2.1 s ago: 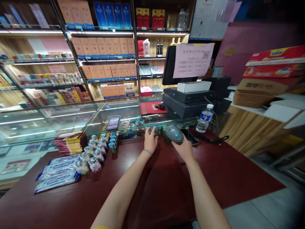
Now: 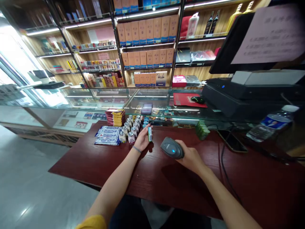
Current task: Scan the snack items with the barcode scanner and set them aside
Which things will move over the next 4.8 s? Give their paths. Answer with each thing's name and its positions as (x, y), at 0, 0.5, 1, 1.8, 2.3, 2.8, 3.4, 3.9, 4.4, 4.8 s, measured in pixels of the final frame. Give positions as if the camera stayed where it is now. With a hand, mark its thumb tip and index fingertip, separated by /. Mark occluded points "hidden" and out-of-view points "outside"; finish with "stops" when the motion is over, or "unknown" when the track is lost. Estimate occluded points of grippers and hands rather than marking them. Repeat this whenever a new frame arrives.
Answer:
gray barcode scanner: (172, 148) (174, 147) (178, 144) (178, 144) (179, 143) (179, 143) (213, 132) (243, 134) (244, 134) (221, 135)
small blue mint tin: (150, 134) (149, 133) (142, 131) (143, 132) stops
small green mint tin: hidden hidden hidden hidden hidden hidden hidden (205, 131) (207, 138) (195, 135)
left hand: (149, 128)/(150, 125) (146, 126)/(149, 124) (144, 129)/(140, 124) (146, 131)/(140, 124) (147, 132)/(141, 125) (149, 132)/(140, 123) (173, 135)/(166, 124) (203, 138)/(206, 128) (206, 139)/(209, 136) (194, 133)/(191, 128)
right hand: (176, 155)/(174, 142) (177, 153)/(176, 146) (180, 150)/(180, 143) (179, 151)/(180, 144) (179, 150)/(180, 142) (180, 150)/(181, 143) (206, 138)/(211, 130) (233, 137)/(235, 133) (234, 137)/(238, 133) unknown

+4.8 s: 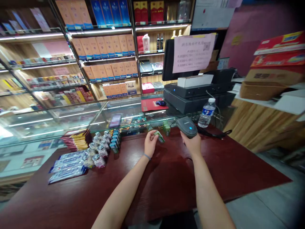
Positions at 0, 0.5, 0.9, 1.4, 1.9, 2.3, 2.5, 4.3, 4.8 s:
gray barcode scanner: (176, 131) (160, 137) (155, 143) (150, 149) (153, 144) (156, 142) (158, 141) (192, 127) (191, 127)
small green mint tin: (160, 137) (131, 141) (130, 142) (129, 142) (128, 136) (126, 133) stops
left hand: (158, 135)/(156, 132) (128, 136)/(130, 134) (127, 137)/(129, 136) (126, 137)/(129, 135) (131, 136)/(126, 132) (130, 133)/(126, 130) (129, 132)/(125, 131) (169, 136)/(166, 125) (168, 134)/(169, 130)

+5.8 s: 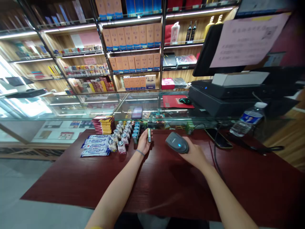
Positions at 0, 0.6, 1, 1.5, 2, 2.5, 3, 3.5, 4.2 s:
gray barcode scanner: (177, 143) (171, 150) (173, 147) (177, 143) (180, 143) (181, 142) (189, 136) (216, 132) (228, 133)
small green mint tin: (149, 135) (149, 136) (149, 135) (145, 132) (145, 127) stops
left hand: (148, 130)/(150, 130) (147, 130)/(149, 130) (151, 132)/(149, 129) (149, 132)/(144, 128) (148, 126)/(144, 123) (148, 126)/(142, 123) (151, 129)/(144, 125) (178, 130)/(174, 124) (190, 132)/(192, 127)
right hand: (180, 150)/(179, 140) (176, 156)/(172, 149) (178, 153)/(174, 143) (181, 149)/(179, 140) (183, 148)/(181, 140) (184, 147)/(183, 139) (189, 143)/(192, 136) (209, 137)/(215, 132) (219, 136)/(222, 135)

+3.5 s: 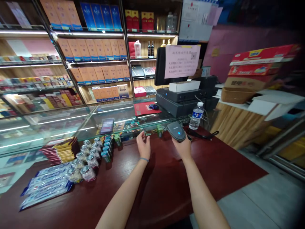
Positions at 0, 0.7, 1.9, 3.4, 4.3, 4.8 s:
gray barcode scanner: (176, 132) (184, 131) (146, 151) (150, 149) (152, 148) (161, 137)
small green mint tin: (160, 133) (161, 132) (120, 151) (116, 145) stops
left hand: (148, 136)/(144, 132) (160, 135)/(161, 130) (119, 145)/(121, 143) (120, 144)/(115, 140) (121, 143)/(115, 139) (127, 142)/(120, 137)
right hand: (172, 137)/(176, 132) (179, 135)/(181, 133) (150, 157)/(147, 148) (152, 155)/(151, 148) (152, 154)/(153, 146) (160, 145)/(161, 138)

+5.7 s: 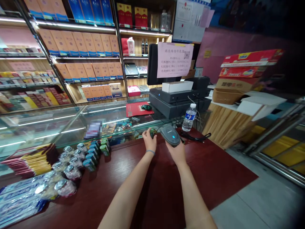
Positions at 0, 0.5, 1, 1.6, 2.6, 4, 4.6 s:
gray barcode scanner: (170, 135) (170, 135) (160, 139) (132, 168) (137, 160) (139, 157) (159, 138)
small green mint tin: (152, 133) (148, 134) (122, 152) (104, 159) (101, 158) (102, 156) (103, 153)
left hand: (155, 136)/(151, 128) (151, 136)/(148, 131) (121, 150)/(118, 143) (102, 156)/(102, 148) (106, 157)/(101, 154) (108, 155)/(100, 150) (137, 142)/(132, 135)
right hand: (166, 141)/(169, 135) (165, 141)/(169, 136) (156, 146)/(159, 138) (138, 173)/(131, 160) (139, 167)/(137, 158) (140, 164)/(140, 156) (158, 145)/(160, 138)

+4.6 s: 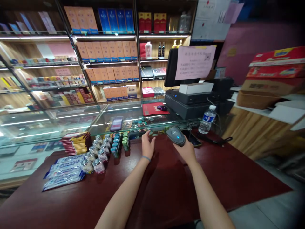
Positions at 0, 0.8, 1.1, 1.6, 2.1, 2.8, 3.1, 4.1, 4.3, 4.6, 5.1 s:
gray barcode scanner: (176, 136) (189, 134) (188, 134) (182, 135) (158, 147) (150, 161) (153, 156) (156, 152) (156, 152) (156, 152) (160, 147)
small green mint tin: hidden (169, 129) (168, 130) (159, 137) (125, 154) (122, 153) (124, 151) stops
left hand: (154, 138)/(150, 131) (170, 133)/(168, 126) (168, 131)/(168, 128) (158, 136)/(156, 133) (124, 148)/(126, 143) (121, 147)/(123, 142) (126, 150)/(124, 145) (123, 151)/(122, 144) (123, 151)/(122, 144) (123, 152)/(121, 144) (138, 165)/(137, 167)
right hand: (175, 142)/(177, 136) (185, 139)/(189, 134) (185, 139)/(189, 133) (179, 141)/(183, 136) (159, 155)/(159, 143) (154, 168)/(149, 159) (155, 163)/(154, 155) (156, 159)/(156, 151) (156, 159)/(157, 152) (156, 159)/(157, 152) (161, 154)/(162, 148)

